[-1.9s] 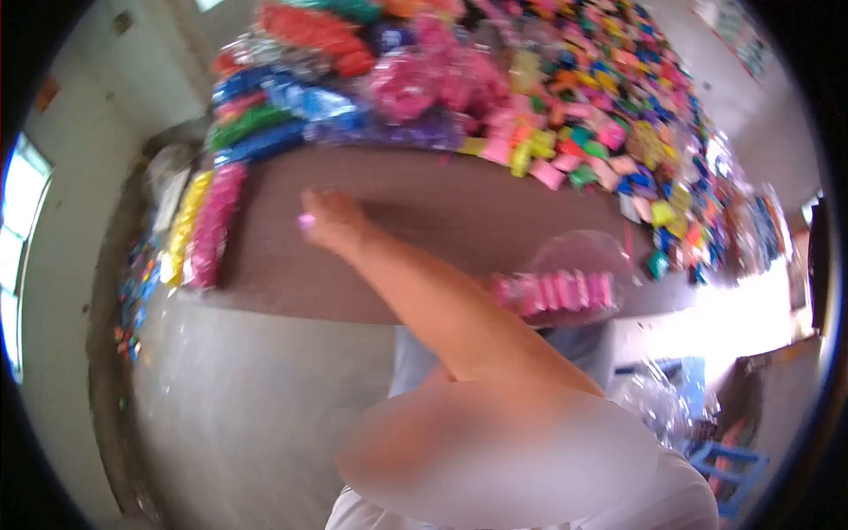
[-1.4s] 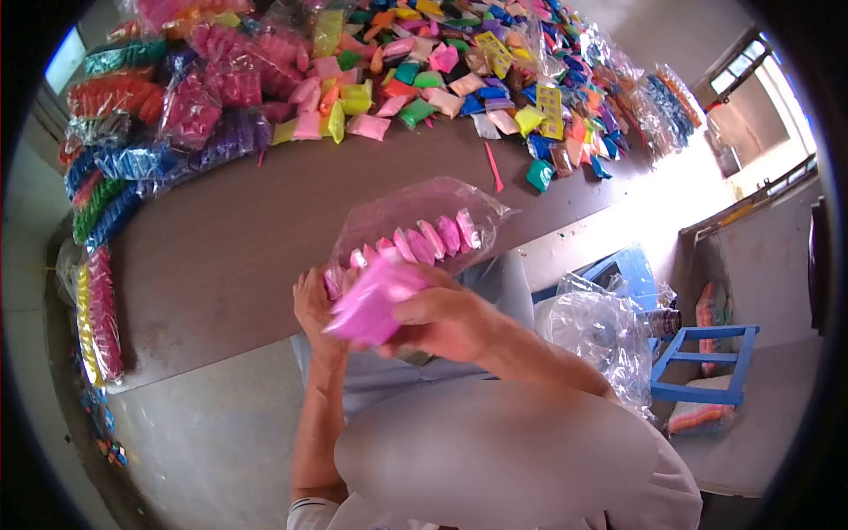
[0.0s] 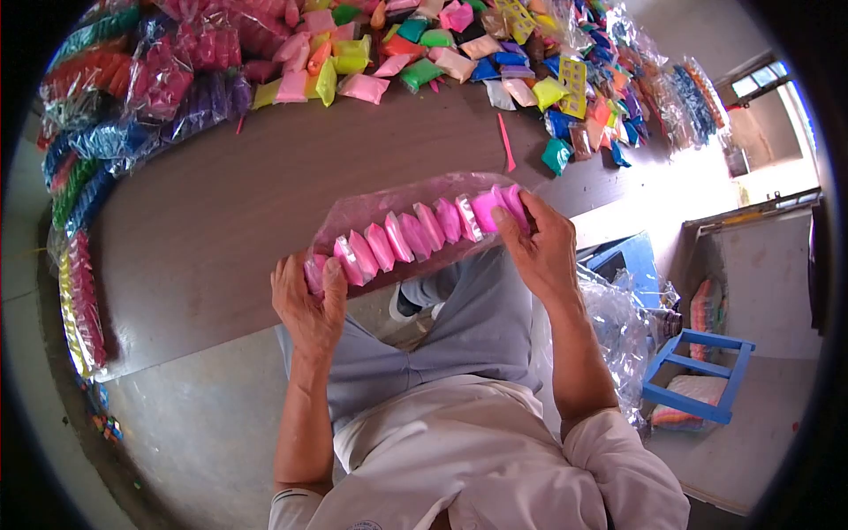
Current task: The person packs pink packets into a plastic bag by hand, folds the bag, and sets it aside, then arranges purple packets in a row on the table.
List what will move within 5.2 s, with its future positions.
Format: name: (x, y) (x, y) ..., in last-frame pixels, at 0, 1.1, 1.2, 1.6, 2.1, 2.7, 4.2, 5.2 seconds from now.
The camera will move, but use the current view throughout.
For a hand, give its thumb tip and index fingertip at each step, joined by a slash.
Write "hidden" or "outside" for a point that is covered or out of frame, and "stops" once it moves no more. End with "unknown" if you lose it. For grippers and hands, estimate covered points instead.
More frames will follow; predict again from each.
clear plastic bag of pink packets: (411, 231) (398, 239) (398, 237) (399, 237) (397, 236) (390, 236) (391, 205) (403, 216)
small bunch of pink packets: (500, 208) (484, 214) (486, 213) (488, 216) (491, 221) (488, 223) (465, 182) (474, 204)
left hand: (334, 260)/(321, 254) (304, 259)/(314, 264) (304, 259)/(313, 263) (303, 259)/(312, 265) (291, 245)/(312, 256) (285, 220)/(308, 235) (343, 193)/(324, 190) (374, 193)/(358, 192)
right hand: (496, 210)/(511, 199) (483, 208)/(502, 209) (484, 205)/(501, 208) (491, 204)/(503, 209) (479, 278)/(511, 152) (472, 270)/(470, 178) (460, 225)/(460, 142) (480, 134)/(485, 141)

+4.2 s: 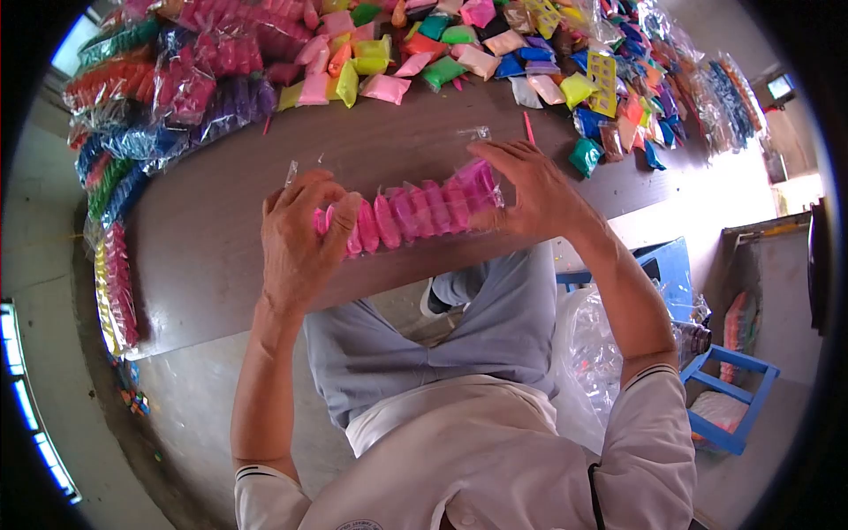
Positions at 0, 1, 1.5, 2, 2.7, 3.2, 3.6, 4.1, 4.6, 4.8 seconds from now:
clear plastic bag of pink packets: (401, 209) (415, 219) (402, 207) (407, 204) (409, 212) (413, 222) (407, 221) (399, 225) stops
small bunch of pink packets: (477, 187) (488, 209) hidden hidden hidden hidden hidden hidden hidden hidden
left hand: (351, 198)/(337, 194) (384, 197)/(371, 195) (495, 173)/(477, 173) (499, 170)/(482, 174) (495, 174)/(474, 174) (337, 186)/(332, 196) (397, 227)/(376, 215) (381, 220)/(373, 217) (371, 216)/(369, 219) (375, 214)/(370, 221)
right hand: (473, 230)/(476, 143) (499, 135)/(506, 141) (486, 151)/(481, 169) (494, 141)/(496, 155) (499, 138)/(495, 154) (474, 238)/(481, 158) (440, 257)/(435, 192) (413, 265)/(406, 197) (407, 263)/(397, 212) (399, 259)/(404, 219)

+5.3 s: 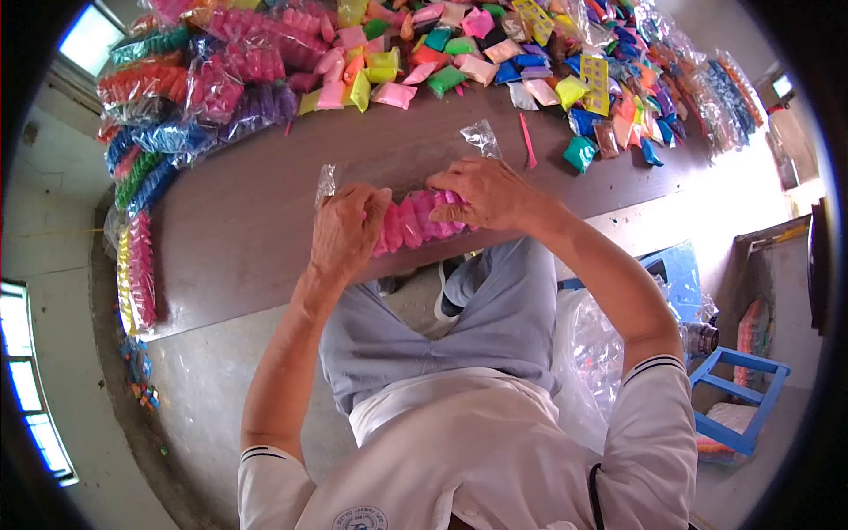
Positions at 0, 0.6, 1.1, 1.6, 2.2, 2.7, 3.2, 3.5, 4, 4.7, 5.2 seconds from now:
right hand: (432, 218)/(436, 186) (415, 232)/(427, 205) (478, 196)/(474, 159) (483, 186)/(486, 168) (485, 188)/(484, 181) (483, 193)/(486, 186) (471, 187)/(474, 180) (486, 181)/(488, 173) (492, 190)/(491, 183) (485, 214)/(456, 169) (462, 245)/(442, 179)

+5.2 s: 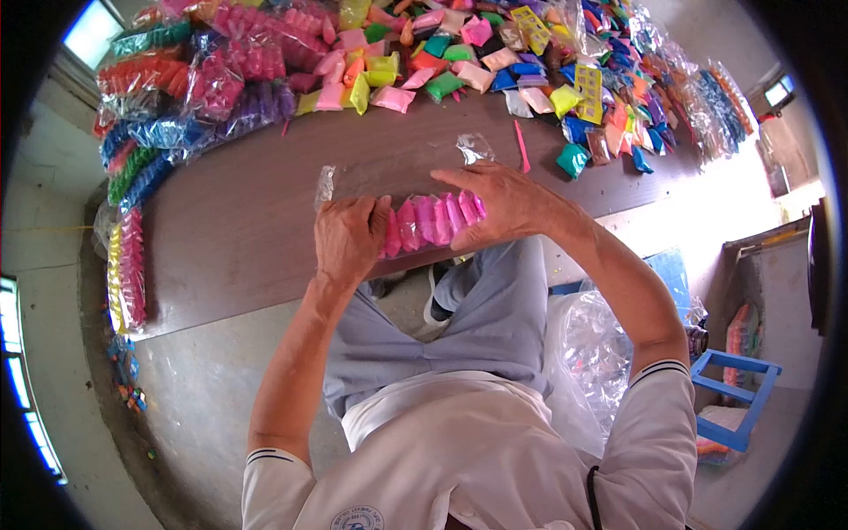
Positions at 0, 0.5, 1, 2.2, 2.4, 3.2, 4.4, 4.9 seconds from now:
clear plastic bag of pink packets: (416, 217) (412, 223) (411, 223) (407, 231) (406, 233) (398, 234) (409, 238) (406, 235)
left hand: (387, 199)/(373, 218) (391, 216)/(377, 218) (389, 228)/(387, 217) (389, 238)/(387, 223) (384, 231)/(384, 223) (337, 198)/(341, 212) (318, 264)/(319, 263) (300, 259)/(301, 255)
right hand: (458, 246)/(440, 182) (433, 216)/(426, 199) (445, 230)/(433, 205) (426, 228)/(412, 212) (424, 222)/(415, 211) (424, 220)/(421, 208) (343, 269)/(330, 243) (391, 169)/(390, 141)

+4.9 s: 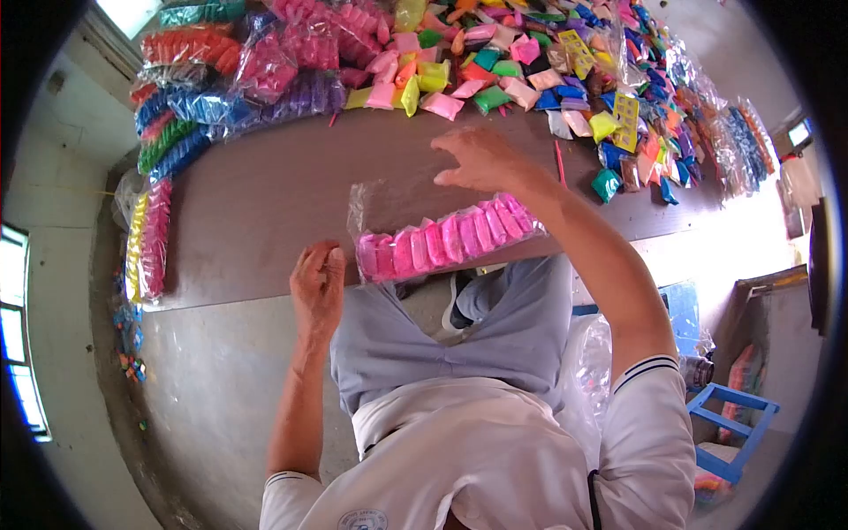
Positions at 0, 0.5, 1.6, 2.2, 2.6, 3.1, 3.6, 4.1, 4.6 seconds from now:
clear plastic bag of pink packets: (445, 238) (448, 235) (442, 236) (447, 230) (447, 225) (444, 228) (450, 227) stops
left hand: (341, 249)/(341, 245) (362, 216)/(350, 220) (345, 189)/(346, 203) (409, 238)/(398, 231) (457, 254)/(443, 248) (457, 246)/(440, 239) (441, 255)/(438, 247) (463, 238)/(457, 232) (463, 245)/(457, 238)
right hand: (439, 173)/(439, 146) (499, 163)/(500, 147) (444, 169)/(437, 148) (441, 172)/(442, 167) (444, 177)/(446, 171) (455, 217)/(463, 214) (472, 253)/(467, 237) (478, 253)/(472, 235) (515, 158)/(525, 151)

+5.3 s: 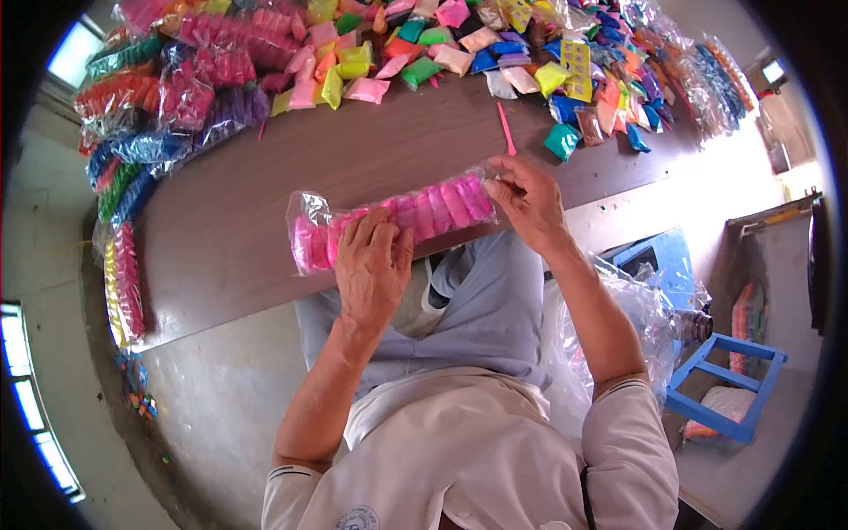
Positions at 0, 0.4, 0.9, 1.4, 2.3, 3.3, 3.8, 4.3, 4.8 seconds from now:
clear plastic bag of pink packets: (395, 219) (397, 217) (388, 223) (382, 222) (379, 229) (379, 230) (394, 221) stops
left hand: (406, 233)/(393, 232) (408, 234)/(396, 234) (406, 238)/(398, 235) (402, 243)/(393, 237) (298, 226)/(289, 233) (293, 246)/(295, 262) stops
right hand: (488, 184)/(491, 161) (486, 188)/(488, 165) (477, 175)/(477, 166) (431, 205)/(454, 171) (431, 208)/(456, 168) (430, 208)/(459, 160) (480, 185)/(486, 162) (459, 198)/(473, 173) (411, 180)/(433, 123)

